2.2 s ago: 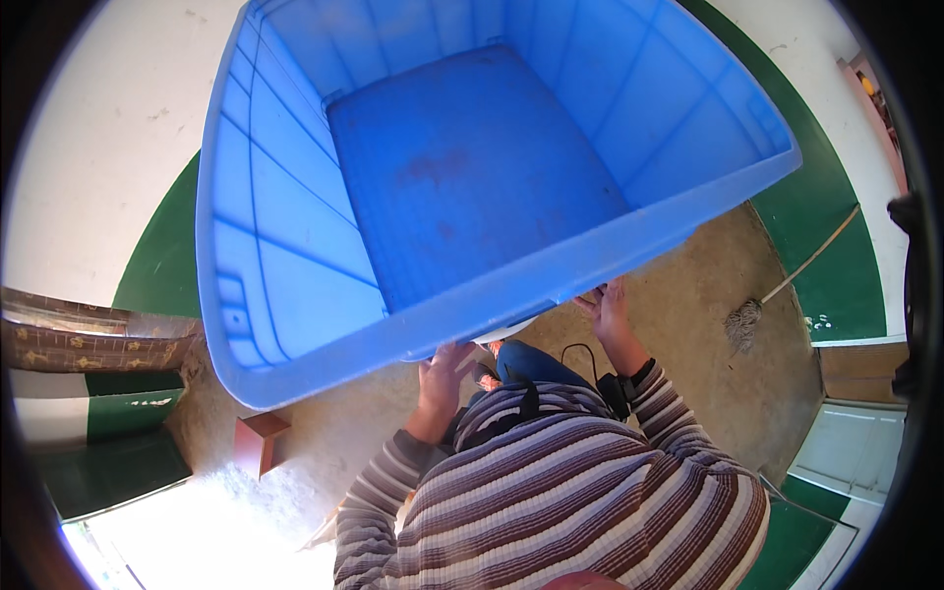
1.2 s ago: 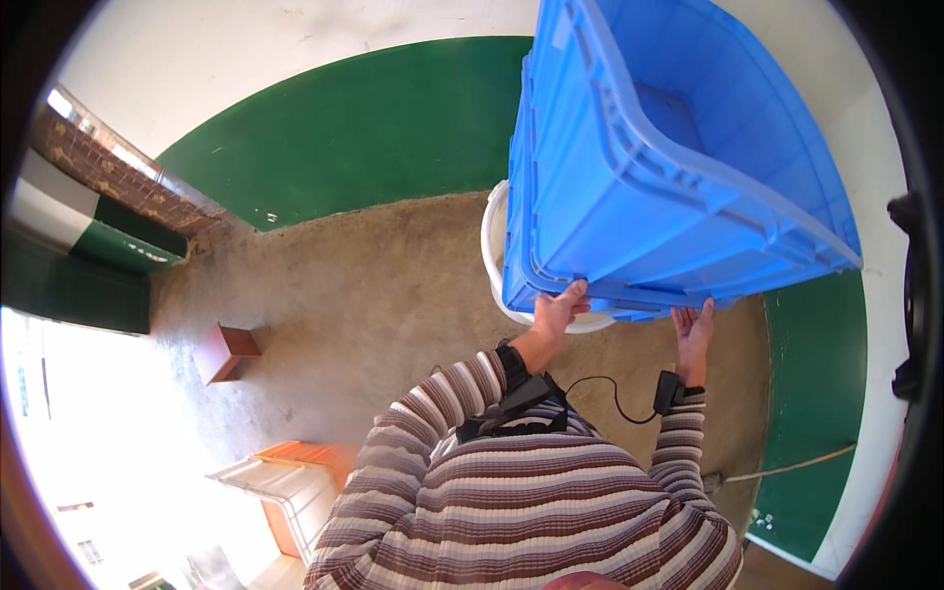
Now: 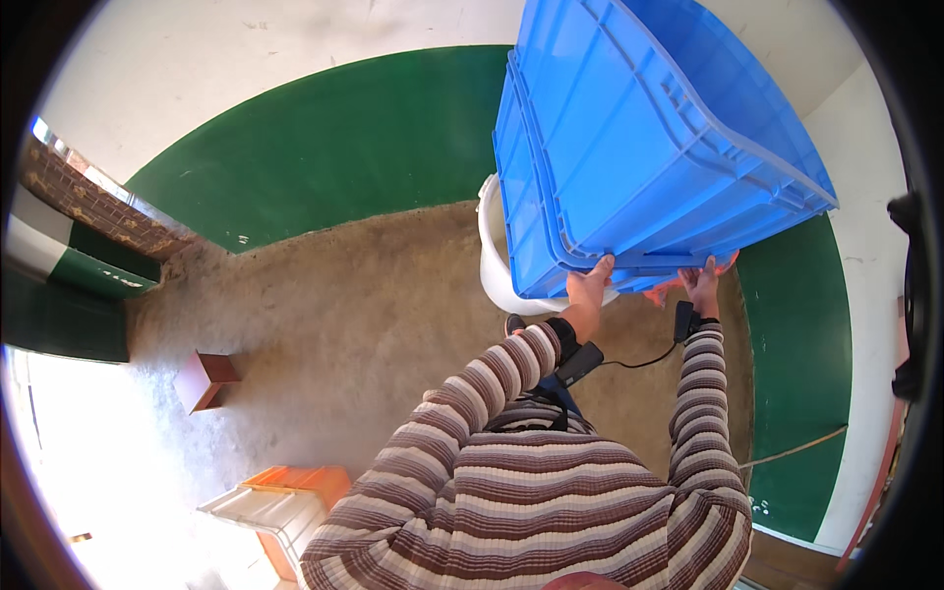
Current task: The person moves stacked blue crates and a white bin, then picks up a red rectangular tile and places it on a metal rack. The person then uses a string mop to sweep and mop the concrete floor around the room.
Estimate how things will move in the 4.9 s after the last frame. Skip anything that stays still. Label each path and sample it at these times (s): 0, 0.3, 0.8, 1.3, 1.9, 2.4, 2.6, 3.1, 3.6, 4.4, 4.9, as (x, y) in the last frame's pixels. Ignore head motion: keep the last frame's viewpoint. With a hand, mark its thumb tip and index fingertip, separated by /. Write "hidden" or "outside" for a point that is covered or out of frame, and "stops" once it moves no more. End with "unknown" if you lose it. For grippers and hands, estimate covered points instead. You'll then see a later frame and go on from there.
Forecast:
stacked blue plastic crates: (642, 162) (656, 186) (627, 196) (618, 193) (617, 191) (651, 177) (641, 166) (648, 157) (637, 160) (501, 128) (501, 128)
left hand: (609, 255)/(602, 266) (598, 264)/(593, 270) (586, 258)/(571, 261) (571, 254)/(561, 258) (578, 261)/(563, 262) (597, 252)/(577, 260) (602, 251)/(581, 261) (606, 255)/(582, 264) (595, 268)/(581, 275) (478, 520)/(484, 512) (415, 547)/(421, 539)
right hand: (711, 253)/(697, 253) (707, 263)/(696, 260) (690, 254)/(683, 256) (687, 253)/(680, 255) (687, 251)/(680, 251) (694, 253)/(685, 247) (701, 247)/(687, 243) (700, 247)/(689, 242) (683, 253)/(676, 253) (504, 374)/(499, 372) (398, 451)/(396, 449)

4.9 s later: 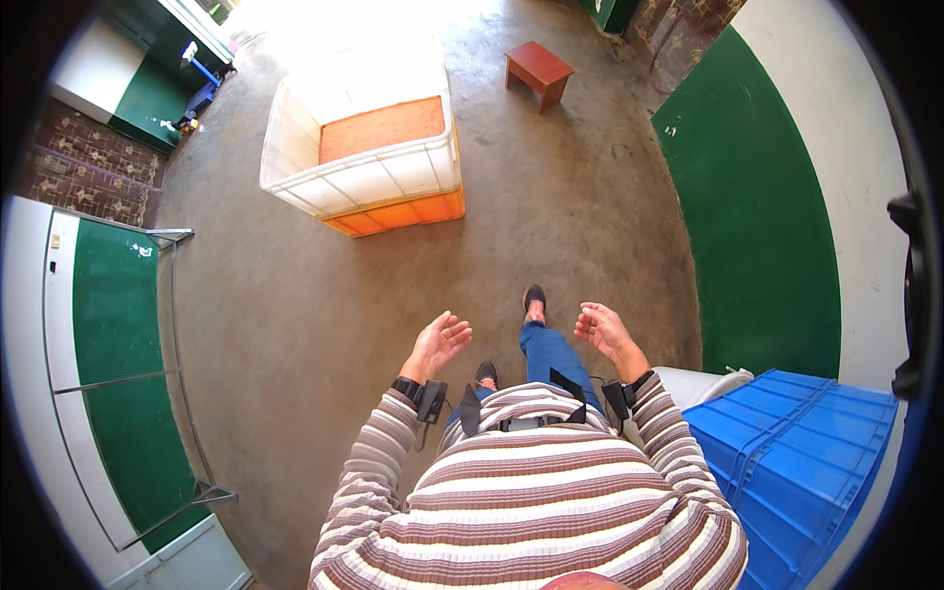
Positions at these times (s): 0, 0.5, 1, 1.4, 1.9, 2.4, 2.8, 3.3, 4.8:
stacked white and orange bins: (372, 155) (372, 155) (372, 155) (372, 155) (368, 153) (370, 142) (375, 132) (418, 101) (658, 224)
left hand: (447, 312)/(454, 319) (422, 201)/(434, 211) (386, 155)/(390, 179) (388, 161)/(386, 171) (384, 161)/(378, 169) (382, 160)/(375, 166) (377, 166)/(376, 171) (385, 151)/(388, 154) (617, 288)/(625, 280)
right hand: (587, 309)/(584, 306) (514, 179)/(512, 182) (460, 166)/(462, 172) (452, 170)/(453, 172) (443, 159)/(454, 165) (441, 147)/(442, 153) (448, 152)/(448, 159) (488, 136)/(483, 139) (627, 381)/(621, 379)

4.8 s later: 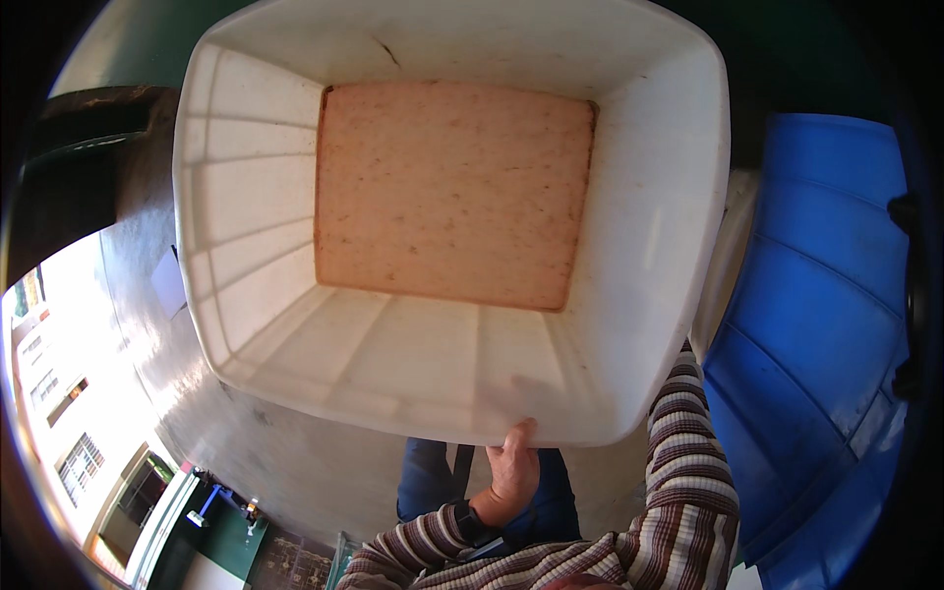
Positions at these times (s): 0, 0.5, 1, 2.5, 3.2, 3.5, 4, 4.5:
stacked white and orange bins: (450, 214) (459, 195) (482, 163) stops
left hand: (536, 432)/(530, 421) (539, 403)/(538, 393) (383, 399)/(394, 386) (452, 565)/(449, 558) (500, 568)/(497, 563) (499, 585)/(496, 582) outside outside/(416, 588)
right hand: (664, 328)/(655, 324) (642, 342)/(634, 336) (590, 348)/(581, 342) (297, 519)/(300, 511) (388, 571)/(389, 565) (399, 579)/(400, 573) (400, 585)/(399, 580) (399, 558)/(398, 553)

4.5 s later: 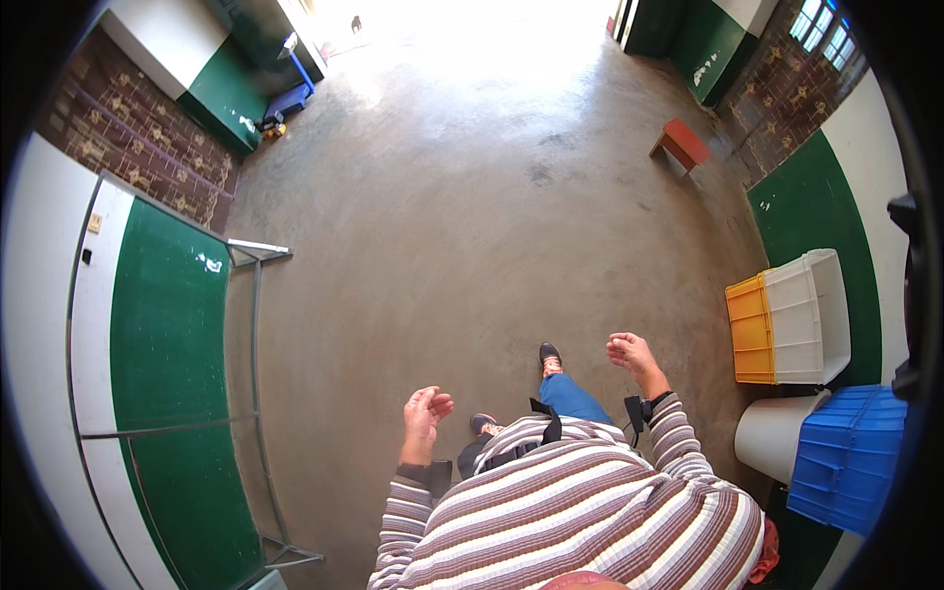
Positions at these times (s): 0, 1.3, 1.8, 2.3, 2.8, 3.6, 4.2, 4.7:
small red-brown wooden stool: (683, 145) (683, 145) (683, 145) (683, 145) (682, 147) (692, 113) (686, 64) (670, 61)
left hand: (429, 389)/(435, 389) (632, 112)/(633, 118) (633, 86)/(632, 91) (667, 94)/(667, 97) (660, 137)/(651, 135) (668, 109)/(659, 114) (660, 57)/(655, 57) (653, 76)/(642, 78)
right hand: (614, 339)/(612, 337) (703, 195)/(701, 196) (705, 145)/(703, 146) (710, 149)/(708, 152) (701, 172)/(701, 178) (718, 134)/(715, 128) (706, 74)/(701, 72) (677, 50)/(669, 51)

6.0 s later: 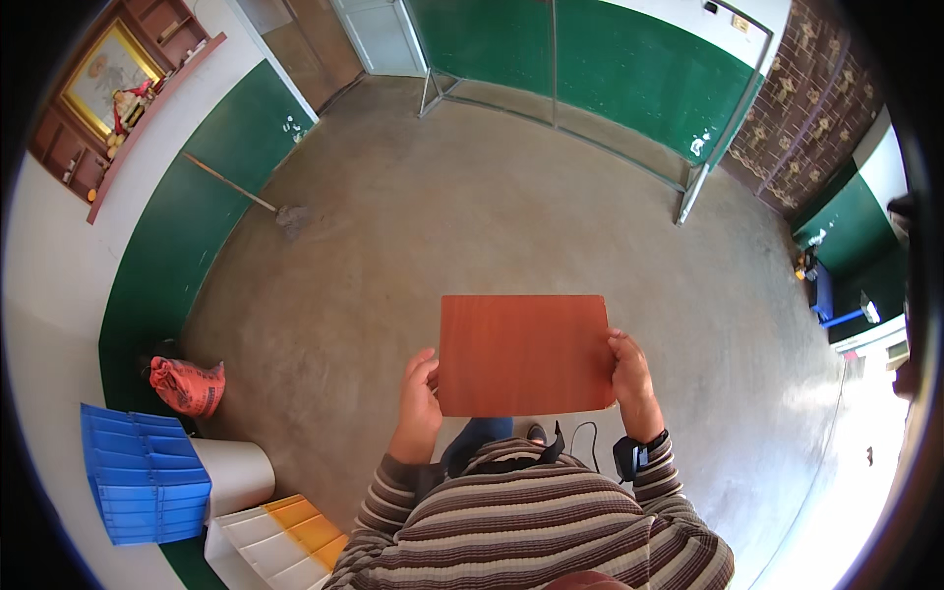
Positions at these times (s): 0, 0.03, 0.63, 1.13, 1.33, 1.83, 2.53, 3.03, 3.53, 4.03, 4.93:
small red-brown wooden stool: (525, 355) (521, 343) (487, 144) (420, 77) (396, 71) (366, 47) (347, 41) (358, 35) (382, 48) (406, 56) (418, 59)
left hand: (433, 366)/(433, 353) (430, 352)/(430, 341) (425, 160)/(428, 170) (375, 107)/(378, 119) (358, 100)/(361, 111) (337, 69)/(341, 76) (324, 57)/(328, 60) (341, 46)/(344, 49) (370, 56)/(370, 61) (395, 65)/(395, 71) (407, 68)/(407, 72)
right hand: (617, 348)/(609, 340) (610, 332)/(602, 324) (568, 152)/(561, 150) (471, 76)/(469, 78) (442, 69)/(440, 71) (405, 43)/(405, 45) (378, 37)/(383, 40) (387, 35)/(390, 39) (406, 57)/(408, 59) (425, 69)/(426, 66) (435, 64)/(440, 68)

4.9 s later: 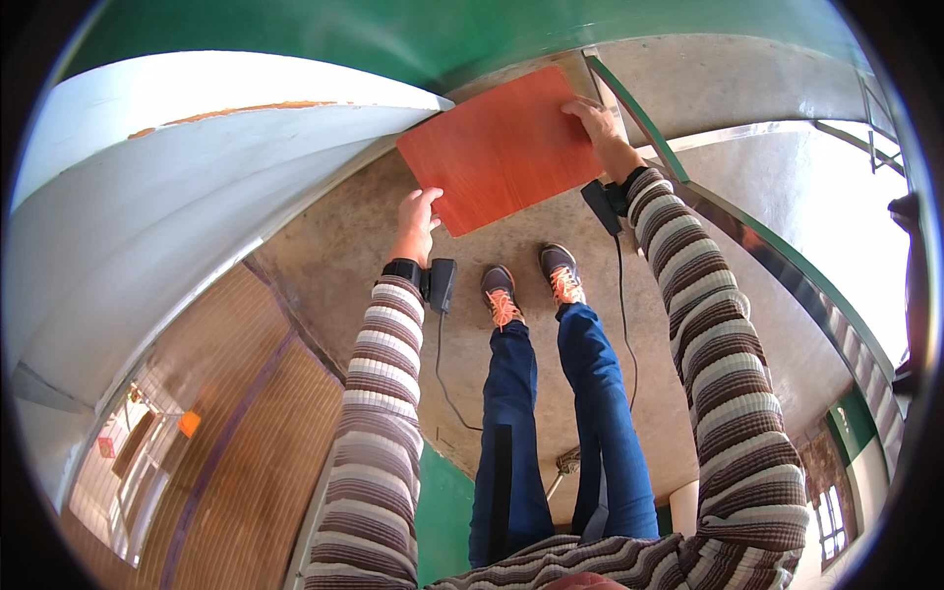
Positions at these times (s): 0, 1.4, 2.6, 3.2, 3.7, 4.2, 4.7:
string mop with wooden handle: (561, 472) (561, 472) (561, 472) (561, 472) (561, 472) (534, 502) (565, 515)
left hand: (439, 187)/(436, 186) (580, 536)/(592, 512) (648, 558)/(645, 551) (648, 557)/(643, 555) (621, 559)/(617, 558) (604, 560)/(600, 557) (611, 555)/(607, 553)
right hand: (563, 108)/(566, 99) (725, 465)/(724, 441) (557, 547)/(561, 542) (539, 551)/(541, 546) (503, 552)/(496, 544) (487, 561)/(477, 551) (512, 544)/(511, 538)

